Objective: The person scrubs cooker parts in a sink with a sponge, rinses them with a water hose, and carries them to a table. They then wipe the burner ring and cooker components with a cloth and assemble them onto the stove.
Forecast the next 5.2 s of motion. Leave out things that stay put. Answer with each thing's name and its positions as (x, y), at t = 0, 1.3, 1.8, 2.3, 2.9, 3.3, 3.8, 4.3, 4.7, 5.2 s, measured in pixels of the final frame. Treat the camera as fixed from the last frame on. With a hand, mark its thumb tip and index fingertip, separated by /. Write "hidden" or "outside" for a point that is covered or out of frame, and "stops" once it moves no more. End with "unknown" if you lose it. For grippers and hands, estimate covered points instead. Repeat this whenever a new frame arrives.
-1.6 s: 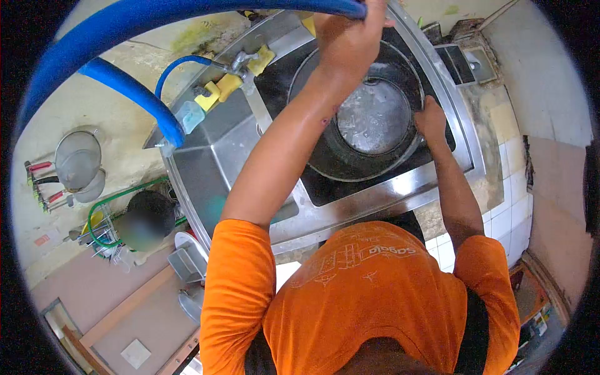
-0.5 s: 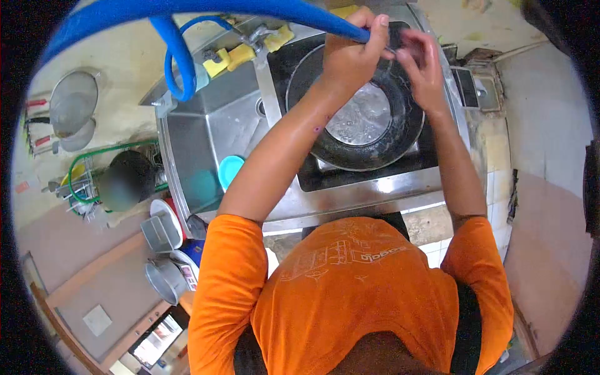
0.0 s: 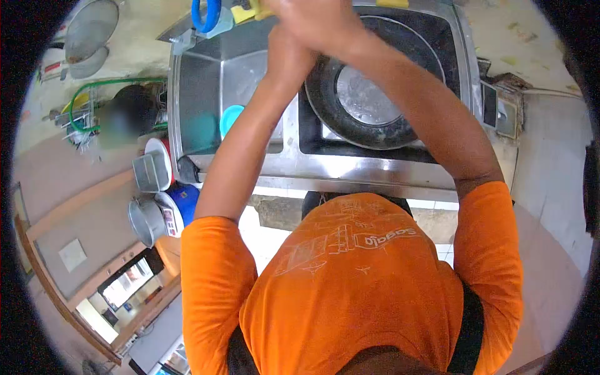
large grey metal cooker body: (373, 86) (369, 83) (390, 86) (382, 89) (382, 84) (379, 82) (381, 81) (383, 82) (393, 72) (360, 79)
blue water hose: (208, 17) (409, 21) (535, 118) (529, 79) (523, 116) hidden hidden hidden hidden outside
left hand: (318, 27)/(316, 22) (330, 115)/(326, 110) (429, 127)/(425, 125) (432, 66)/(422, 64) (431, 140)/(431, 130) (426, 136)/(426, 135) (435, 128)/(433, 122) (424, 136)/(423, 126) (368, 73)/(369, 73) (330, 110)/(318, 103)
right hand: outside (320, 38)/(324, 34) outside/(479, 27) (480, 26)/(472, 39) (506, 69)/(503, 95) (495, 45)/(497, 75) (527, 36)/(537, 74) unknown

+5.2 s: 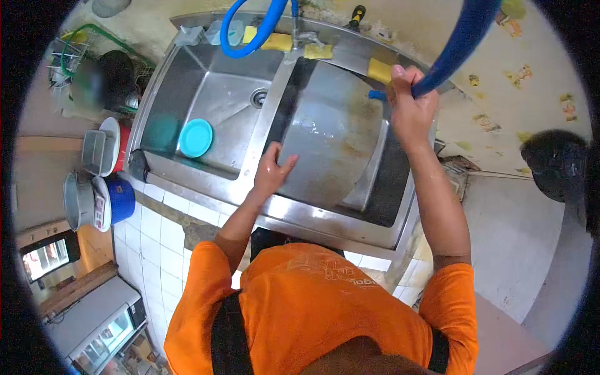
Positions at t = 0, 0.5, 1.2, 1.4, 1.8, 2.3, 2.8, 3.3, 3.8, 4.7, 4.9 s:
large grey metal cooker body: (330, 136) (331, 134) (332, 130) (330, 130) (335, 118) (311, 111) (340, 93) (347, 121) (349, 127) (341, 126) (341, 125)
blue water hose: (450, 58) (441, 75) (134, 59) (117, 30) (181, 7) stops
steel wool scrubber: hidden hidden hidden hidden hidden hidden hidden (362, 79) (367, 110) (372, 98) (365, 103)
left hand: (299, 155)/(290, 146) (352, 173)/(363, 156) (229, 85)/(230, 83) (204, 90)/(196, 87) (315, 128)/(308, 122) (302, 124)/(297, 125) (293, 129)/(288, 132) (306, 119)/(302, 124) (307, 114)/(302, 125) (298, 118)/(295, 129) (296, 122)/(294, 134)
right hand: (391, 70)/(391, 86) (394, 86)/(388, 94) (379, 106)/(392, 102) (369, 107)/(383, 99) (293, 49)/(300, 35) (231, 21)/(233, 19) (209, 27)/(212, 29) (369, 82)/(365, 71) (373, 114)/(374, 109) (371, 106)/(371, 107) (362, 124)/(363, 123)

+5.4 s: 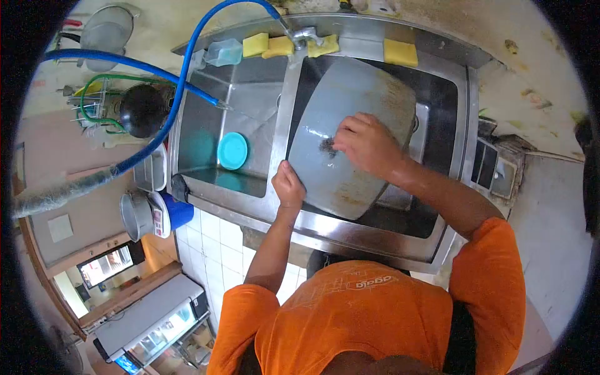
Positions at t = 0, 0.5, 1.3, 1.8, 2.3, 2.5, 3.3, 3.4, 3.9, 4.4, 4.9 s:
steel wool scrubber: (328, 147) (312, 91) (390, 92) (316, 144) (289, 132) (329, 68) (351, 141) (377, 84) (375, 126) (365, 167) (358, 77)
left hand: (286, 161)/(293, 169) (284, 169)/(290, 177) (304, 121)/(308, 135) (287, 164)/(294, 174) (289, 165)/(295, 176) (287, 175)/(293, 183) (282, 154)/(291, 164) (277, 154)/(285, 166) (275, 159)/(285, 171) (275, 153)/(284, 164) (274, 156)/(283, 165)
right hand: (351, 114)/(352, 115) (329, 80)/(331, 81) (393, 107)/(392, 106) (330, 149)/(330, 149) (303, 111)/(305, 111) (327, 84)/(328, 84) (367, 137)/(367, 136) (364, 153)/(364, 151) (383, 142)/(384, 140) (380, 158)/(382, 156) (358, 105)/(359, 104)

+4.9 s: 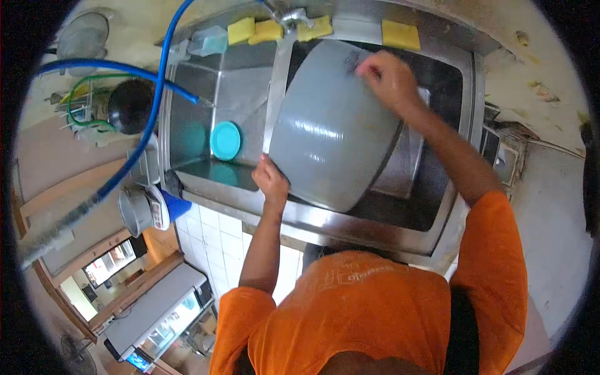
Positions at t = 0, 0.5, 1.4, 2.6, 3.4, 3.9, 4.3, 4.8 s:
large grey metal cooker body: (335, 127) (337, 125) (335, 128) (338, 128) (347, 127) (341, 124) (343, 130) (342, 129)
steel wool scrubber: (353, 66) (319, 170) (345, 116) (340, 119) (366, 71) (330, 93) (377, 96) (373, 126)
left hand: (263, 153)/(274, 161) (264, 156)/(274, 166) (265, 157)/(274, 168) (282, 109)/(284, 124) (290, 101)/(290, 119) (283, 101)/(283, 117) (280, 102)/(284, 120) (282, 106)/(284, 121)
right hand: (354, 98)/(355, 95) (343, 141)/(344, 132) (364, 106)/(362, 100) (355, 133)/(356, 128) (360, 92)/(359, 91) (337, 128)/(338, 126) (374, 134)/(367, 131) (373, 158)/(369, 156)

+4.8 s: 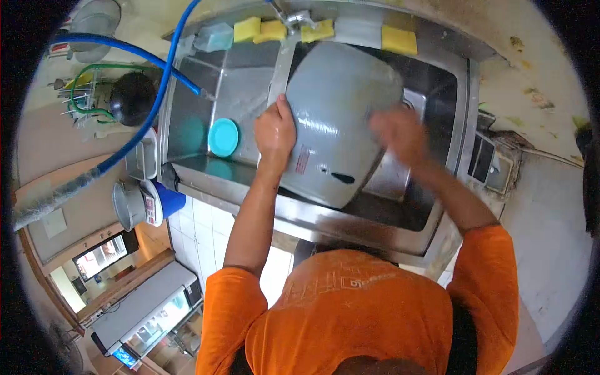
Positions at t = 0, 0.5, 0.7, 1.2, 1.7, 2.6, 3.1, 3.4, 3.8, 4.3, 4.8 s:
large grey metal cooker body: (338, 124) (340, 123) (338, 122) (339, 122) (343, 124) (367, 125) (372, 122) (373, 127) (374, 131) (373, 131) (367, 130)
steel wool scrubber: (368, 122) (346, 163) (359, 87) (371, 69) (290, 87) (370, 92) (335, 153) (383, 140) (367, 175) (400, 78) (337, 128)
left hand: (282, 98)/(284, 114) (280, 92)/(282, 108) (281, 103)/(283, 119) (280, 99)/(283, 114) (276, 109)/(282, 122) (323, 94)/(321, 112) (323, 80)/(321, 101) (326, 84)/(324, 103) (327, 84)/(322, 100) (309, 138)/(312, 151) (299, 159)/(306, 168)
right hand: (367, 152)/(363, 151) (364, 140)/(360, 135) (360, 131)/(354, 127) (362, 95)/(359, 90) (304, 93)/(307, 92) (374, 118)/(372, 115) (351, 140)/(351, 138) (402, 137)/(400, 137) (383, 156)/(382, 154) (395, 105)/(393, 107) (349, 127)/(350, 126)

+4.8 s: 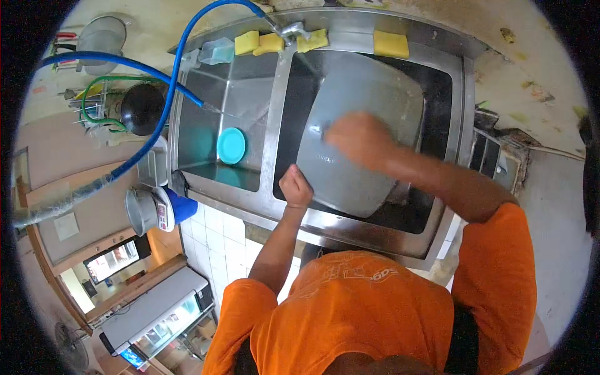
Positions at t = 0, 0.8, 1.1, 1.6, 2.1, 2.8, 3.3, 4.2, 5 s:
large grey metal cooker body: (359, 134) (351, 132) (368, 125) (345, 132) (347, 133) (345, 126) (338, 127) (339, 132) (334, 128)
steel wool scrubber: (325, 134) (354, 86) (350, 143) (365, 77) (300, 89) (342, 153) (366, 86) (361, 109) (340, 82)
left hand: (295, 165)/(302, 172) (284, 175)/(295, 179) (310, 106)/(313, 123) (284, 159)/(295, 169) (284, 162)/(292, 172) (276, 153)/(287, 157) (278, 115)/(284, 131) (280, 116)/(286, 131) (272, 120)/(280, 135)
right hand: (336, 132)/(338, 131) (361, 90)/(361, 90) (362, 144)/(360, 143) (362, 106)/(361, 106) (313, 104)/(318, 103) (354, 163)/(352, 158) (368, 111)/(363, 109) (357, 147)/(359, 144) (349, 85)/(348, 85)

